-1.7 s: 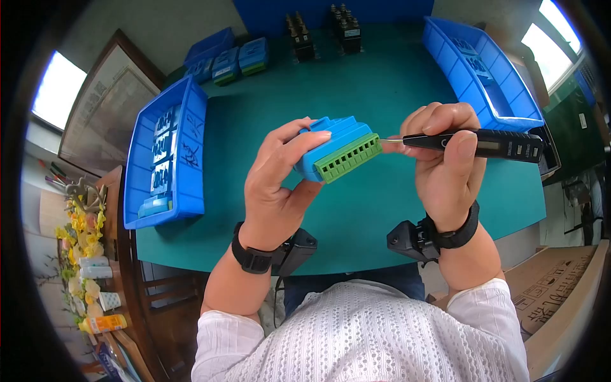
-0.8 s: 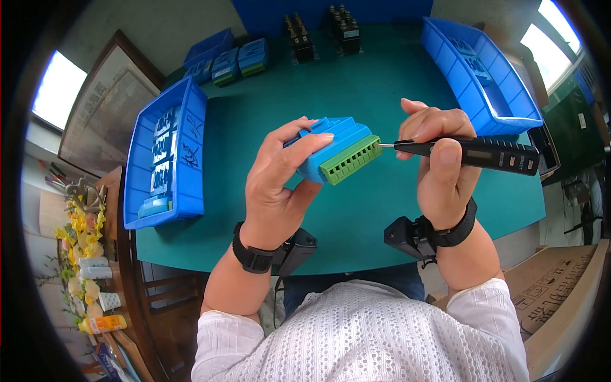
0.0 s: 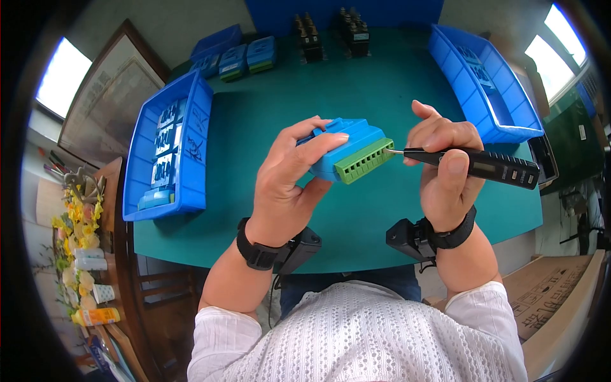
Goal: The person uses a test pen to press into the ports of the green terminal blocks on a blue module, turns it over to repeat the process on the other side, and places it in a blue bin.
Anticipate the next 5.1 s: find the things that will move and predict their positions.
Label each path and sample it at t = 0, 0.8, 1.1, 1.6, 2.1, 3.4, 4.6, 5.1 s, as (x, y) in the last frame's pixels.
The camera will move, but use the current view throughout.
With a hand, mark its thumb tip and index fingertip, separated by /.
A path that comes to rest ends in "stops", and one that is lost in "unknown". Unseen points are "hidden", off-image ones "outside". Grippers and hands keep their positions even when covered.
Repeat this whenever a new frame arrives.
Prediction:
blue module with green terminal blocks: (349, 149) (350, 149) (351, 150) (351, 151) (351, 151) (336, 163) (340, 174) (339, 175)
black test pen: (473, 164) (470, 168) (469, 169) (464, 174) (461, 178) (465, 130) (445, 143) (442, 145)
left hand: (331, 173)/(349, 138) (329, 173)/(351, 140) (327, 175)/(352, 140) (330, 177)/(348, 143) (326, 176)/(349, 143) (327, 151)/(325, 124) (336, 168)/(330, 131) (336, 168)/(330, 129)
right hand: (449, 158)/(429, 143) (457, 161)/(428, 149) (444, 163)/(425, 151) (439, 169)/(420, 157) (434, 178)/(415, 161) (457, 113)/(441, 108) (419, 137)/(413, 116) (407, 136)/(408, 120)

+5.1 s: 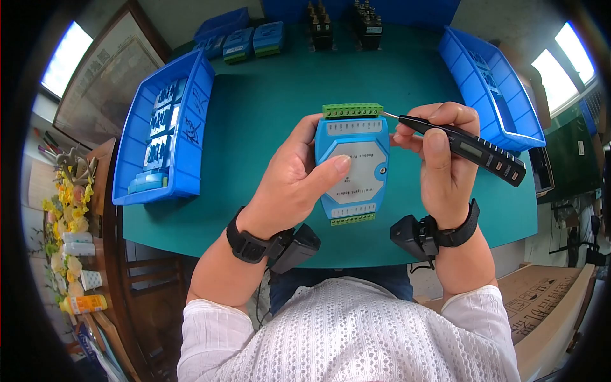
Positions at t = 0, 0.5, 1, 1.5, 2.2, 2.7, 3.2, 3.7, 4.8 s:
black test pen: (464, 145) (464, 147) (459, 152) (461, 151) (451, 166) (450, 163) (446, 158) (438, 168) (441, 171)
right hand: (431, 133)/(430, 116) (409, 137)/(422, 124) (406, 138)/(424, 124) (408, 140)/(426, 121) (394, 148)/(427, 138) (391, 149)/(426, 135) (400, 146)/(420, 136) (403, 149)/(411, 145) (386, 153)/(421, 146)

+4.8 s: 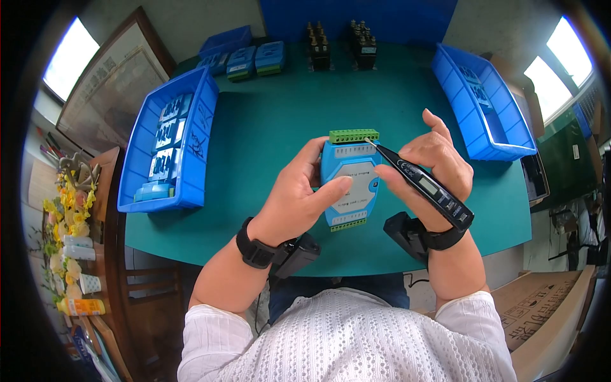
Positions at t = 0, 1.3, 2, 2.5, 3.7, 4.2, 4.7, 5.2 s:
right hand: (375, 168)/(406, 161) (380, 169)/(401, 156) (383, 167)/(399, 158) (383, 164)/(399, 155) (382, 167)/(391, 161) (378, 168)/(390, 160) (374, 172)/(394, 160) (369, 178)/(398, 164)

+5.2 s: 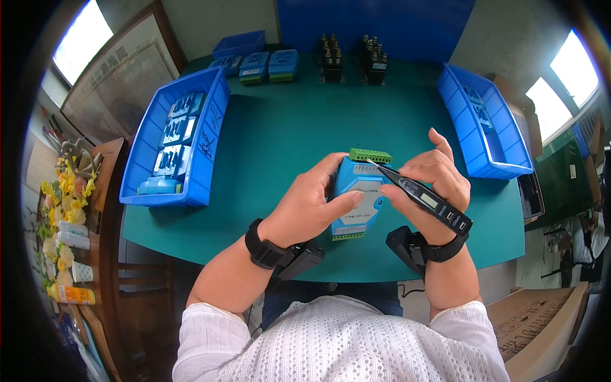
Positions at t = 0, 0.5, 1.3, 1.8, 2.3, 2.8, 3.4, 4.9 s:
blue module with green terminal blocks: (359, 195) (358, 196) (358, 193) (356, 194) (346, 181) (325, 147) (323, 148) hidden
black test pen: (425, 197) (424, 197) (417, 195) (417, 196) (449, 164) (441, 154) (429, 189) (442, 192)
left hand: (362, 196)/(357, 162) (361, 197)/(356, 162) (359, 193)/(356, 161) (358, 195)/(354, 163) (342, 167)/(341, 151) (316, 155)/(318, 131) (312, 152)/(312, 120) unknown
right hand: (379, 188)/(406, 177) (377, 192)/(404, 179) (383, 180)/(395, 174) (376, 185)/(396, 175) (436, 150)/(433, 136) (441, 143)/(419, 138) (420, 191)/(402, 175) (423, 191)/(405, 175)

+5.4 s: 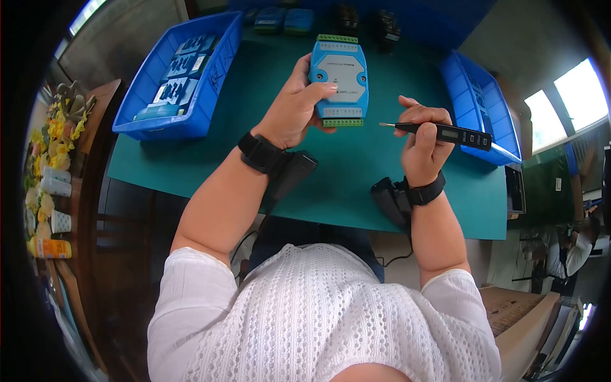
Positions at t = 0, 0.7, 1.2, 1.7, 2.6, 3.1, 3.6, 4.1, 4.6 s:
blue module with green terminal blocks: (340, 80) (341, 79) (346, 78) (349, 83) (348, 84) (345, 73) stops
black test pen: (444, 133) (439, 134) (445, 137) (440, 140) (436, 148) (431, 146) (430, 153) stops
left hand: (333, 85)/(327, 59) (335, 80)/(329, 54) (339, 83)/(333, 57) (344, 85)/(334, 56) (346, 87)/(335, 59) (346, 83)/(327, 49) (349, 93)/(321, 43) (351, 93)/(324, 44) (350, 88)/(324, 45)
right hand: (428, 126)/(413, 116) (417, 129)/(412, 118) (421, 137)/(425, 119) (409, 155)/(409, 129) (396, 157)/(402, 135) (384, 143)/(403, 129) (377, 143)/(409, 136) stops

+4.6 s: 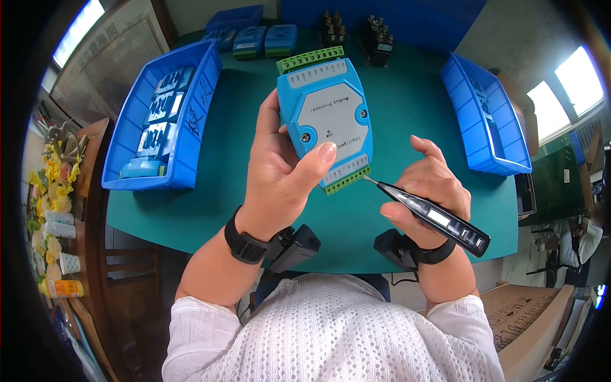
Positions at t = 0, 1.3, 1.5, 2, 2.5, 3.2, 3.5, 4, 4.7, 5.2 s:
black test pen: (433, 216) (419, 220) (426, 213) (421, 212) (428, 220) (427, 222) (433, 227) (423, 219) (418, 224) (415, 229)
left hand: (333, 147)/(299, 84) (321, 135)/(299, 87) (318, 133)/(298, 88) (325, 141)/(303, 88) (330, 141)/(309, 90) (340, 152)/(312, 90) stops
right hand: (369, 214)/(407, 197) (370, 210)/(388, 198) (376, 207)/(396, 193) (366, 214)/(391, 193) (367, 228)/(400, 201) (360, 223)/(401, 204) (366, 230)/(406, 207) (360, 217)/(395, 200) (366, 211)/(387, 204) (363, 215)/(385, 208)

